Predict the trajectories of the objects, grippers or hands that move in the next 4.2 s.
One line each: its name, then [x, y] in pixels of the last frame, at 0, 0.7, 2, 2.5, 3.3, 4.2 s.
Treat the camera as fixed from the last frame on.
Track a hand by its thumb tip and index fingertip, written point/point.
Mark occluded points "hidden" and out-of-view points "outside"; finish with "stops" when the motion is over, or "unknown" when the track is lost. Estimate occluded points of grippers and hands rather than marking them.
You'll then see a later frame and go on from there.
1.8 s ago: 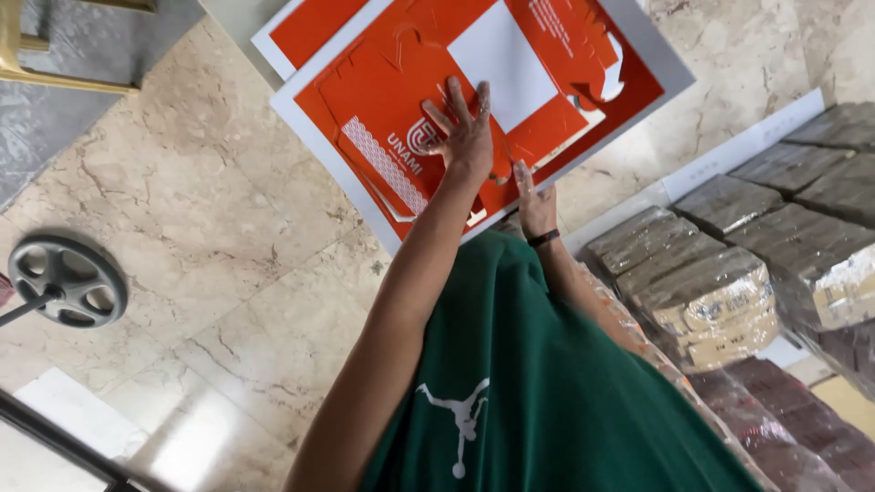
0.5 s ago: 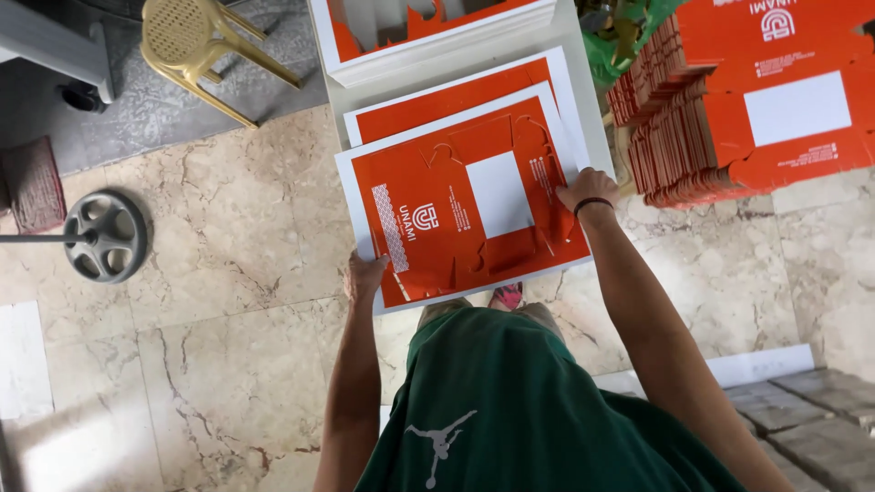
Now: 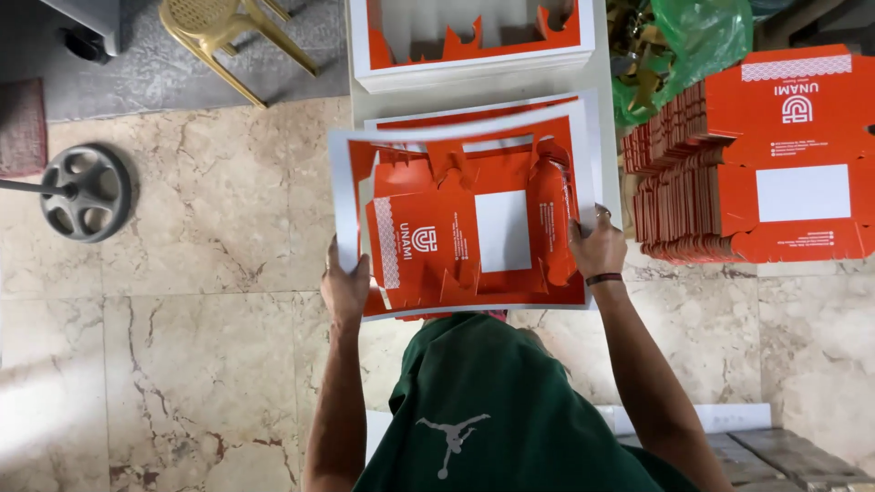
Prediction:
white-edged orange cardboard offcut frames: [468, 216] [467, 253] outside outside outside outside
orange UNAMI die-cut box blanks: [468, 232] [470, 260] [471, 254] stops
left hand: [366, 257]/[337, 238] [373, 291]/[350, 270] [359, 37]/[328, 15] [378, 24]/[345, 13] [387, 114]/[362, 65] [395, 267]/[380, 257]
right hand: [573, 226]/[593, 215] [567, 256]/[588, 250] outside outside [538, 107]/[546, 63] [548, 222]/[562, 209]

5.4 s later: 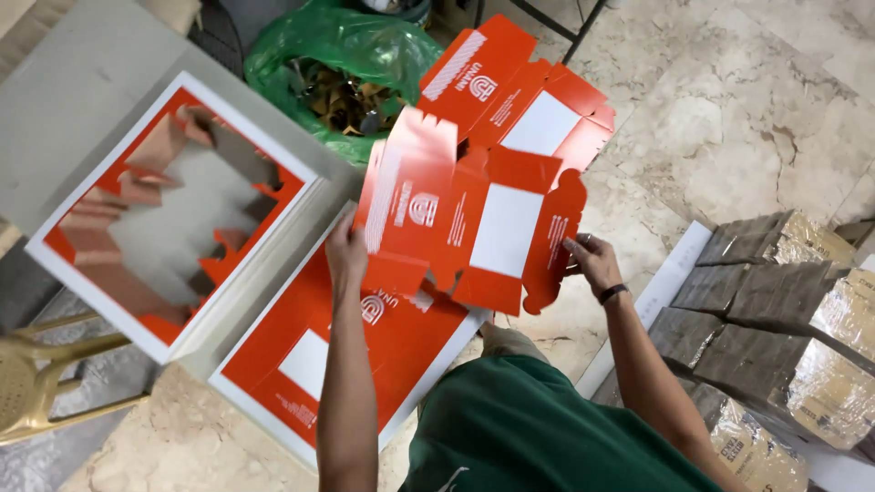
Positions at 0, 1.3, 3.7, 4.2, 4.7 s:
orange UNAMI die-cut box blanks: [472, 221] [499, 119] [511, 116] stops
left hand: [359, 230]/[356, 208] [422, 126]/[390, 113] unknown
right hand: [564, 238]/[565, 237] [584, 104]/[600, 96] [463, 303]/[466, 297] [462, 306]/[480, 293] [465, 313]/[483, 296]

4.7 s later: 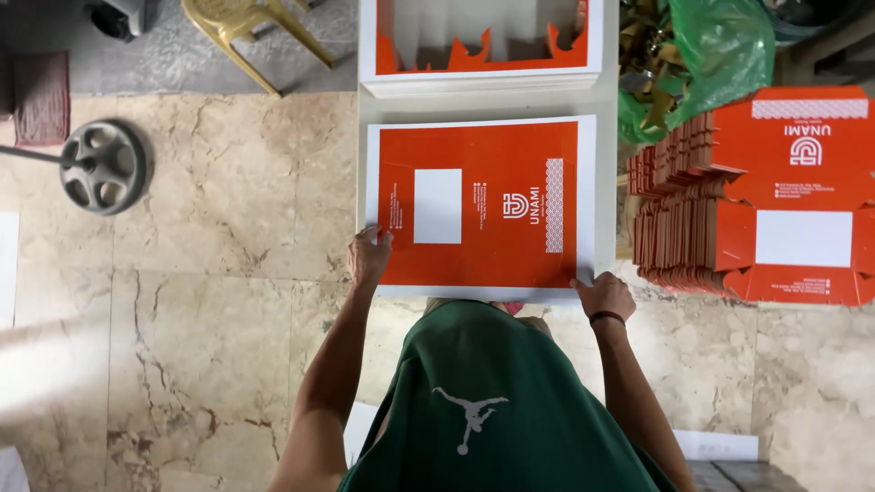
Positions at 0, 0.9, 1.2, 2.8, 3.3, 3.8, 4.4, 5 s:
white-bordered orange UNAMI printed sheets: [479, 205] [479, 209] [480, 207] [484, 198] [486, 193] [447, 208] [445, 240] [440, 233]
right hand: [570, 283]/[592, 288] [573, 282]/[596, 286] [572, 278]/[597, 284] [564, 274]/[586, 272] [559, 270]/[581, 268] [578, 297]/[568, 309] [534, 317]/[526, 311] [516, 308]/[525, 337]

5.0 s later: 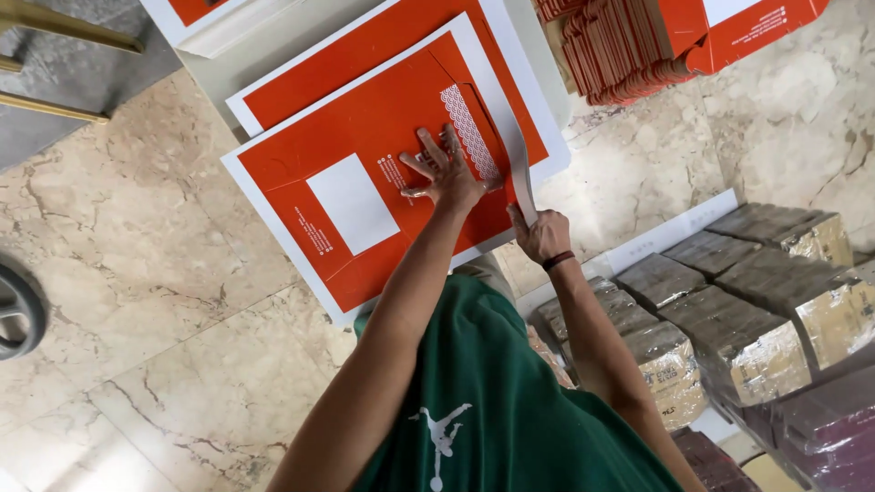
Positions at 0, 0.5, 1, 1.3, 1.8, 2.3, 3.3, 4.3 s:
white-bordered orange UNAMI printed sheets: [390, 180] [393, 179] [396, 172] [398, 174] [400, 181] [392, 167] [420, 172] [423, 184]
left hand: [494, 184]/[445, 125] [482, 179]/[446, 123] [427, 113]/[387, 55] [443, 112]/[409, 59] [485, 164]/[456, 146] [433, 183]/[460, 142] [438, 250]/[486, 196] [440, 220]/[479, 180]
right hand: [507, 212]/[529, 233] [505, 231]/[501, 225] [544, 124]/[532, 139] [465, 66]/[486, 92] [428, 78]/[478, 87] [613, 135]/[594, 144] [475, 231]/[469, 251] [464, 243]/[461, 251]

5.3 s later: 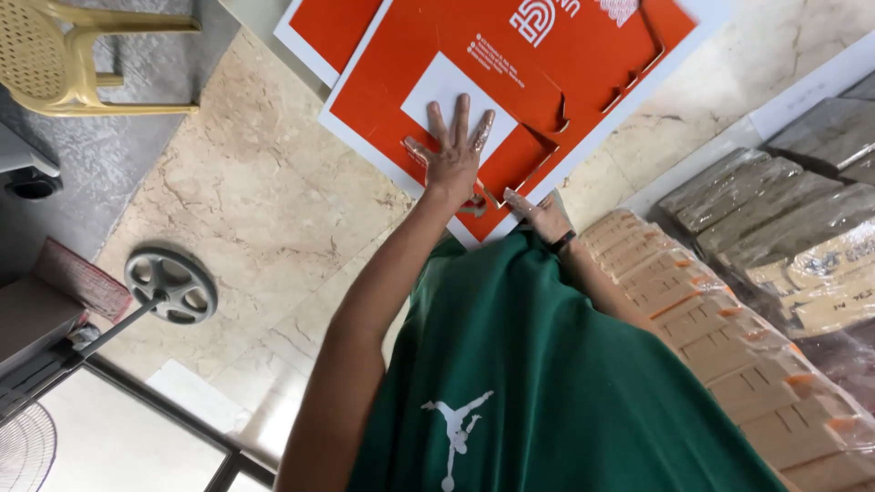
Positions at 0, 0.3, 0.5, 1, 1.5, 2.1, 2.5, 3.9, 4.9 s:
white-bordered orange UNAMI printed sheets: [503, 66] [504, 58] [504, 58] [514, 58] [524, 80] outside [493, 22] [482, 21] [503, 42]
left hand: [454, 175]/[488, 105] [444, 168]/[472, 91] [443, 161]/[477, 89] [452, 14]/outside [443, 67]/[417, 55] [403, 124]/[373, 103] [531, 128]/[541, 133] outside [623, 59]/outside
right hand: [506, 191]/[509, 183] [491, 209]/[491, 211] [493, 228]/[486, 198] [533, 156]/[533, 165] [546, 195]/[554, 185] outside outside outside [638, 51]/[642, 80]

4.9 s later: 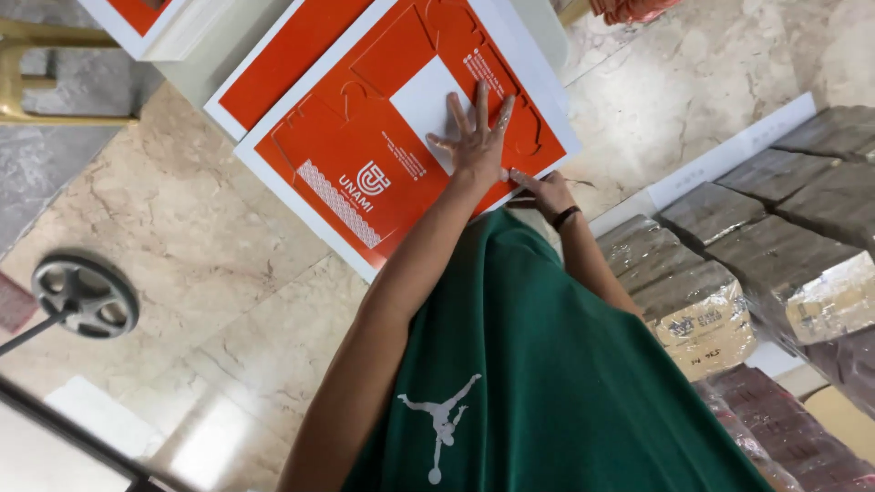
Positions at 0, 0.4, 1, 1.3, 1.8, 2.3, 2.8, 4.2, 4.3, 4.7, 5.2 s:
white-bordered orange UNAMI printed sheets: [407, 144] [404, 137] [399, 139] [403, 139] [396, 142] [400, 137] [402, 131] [404, 127] [402, 126] [406, 138] [398, 127]
left hand: [503, 171]/[511, 92] [508, 170]/[510, 91] [497, 123]/[472, 50] [473, 138]/[466, 79] [442, 201]/[422, 123] [430, 186]/[426, 119] [427, 181]/[428, 118] [350, 219]/[311, 226] [350, 221]/[311, 230] [346, 229]/[311, 232] [345, 238]/[316, 238]
right hand: [513, 168]/[518, 188] [508, 166]/[510, 173] [504, 143]/[501, 150] [526, 152]/[525, 176] [446, 192]/[452, 192] [453, 189]/[455, 202] [452, 198]/[453, 194] [497, 68]/[541, 38] [496, 62]/[537, 40] [504, 69]/[530, 36] [520, 63]/[542, 31]

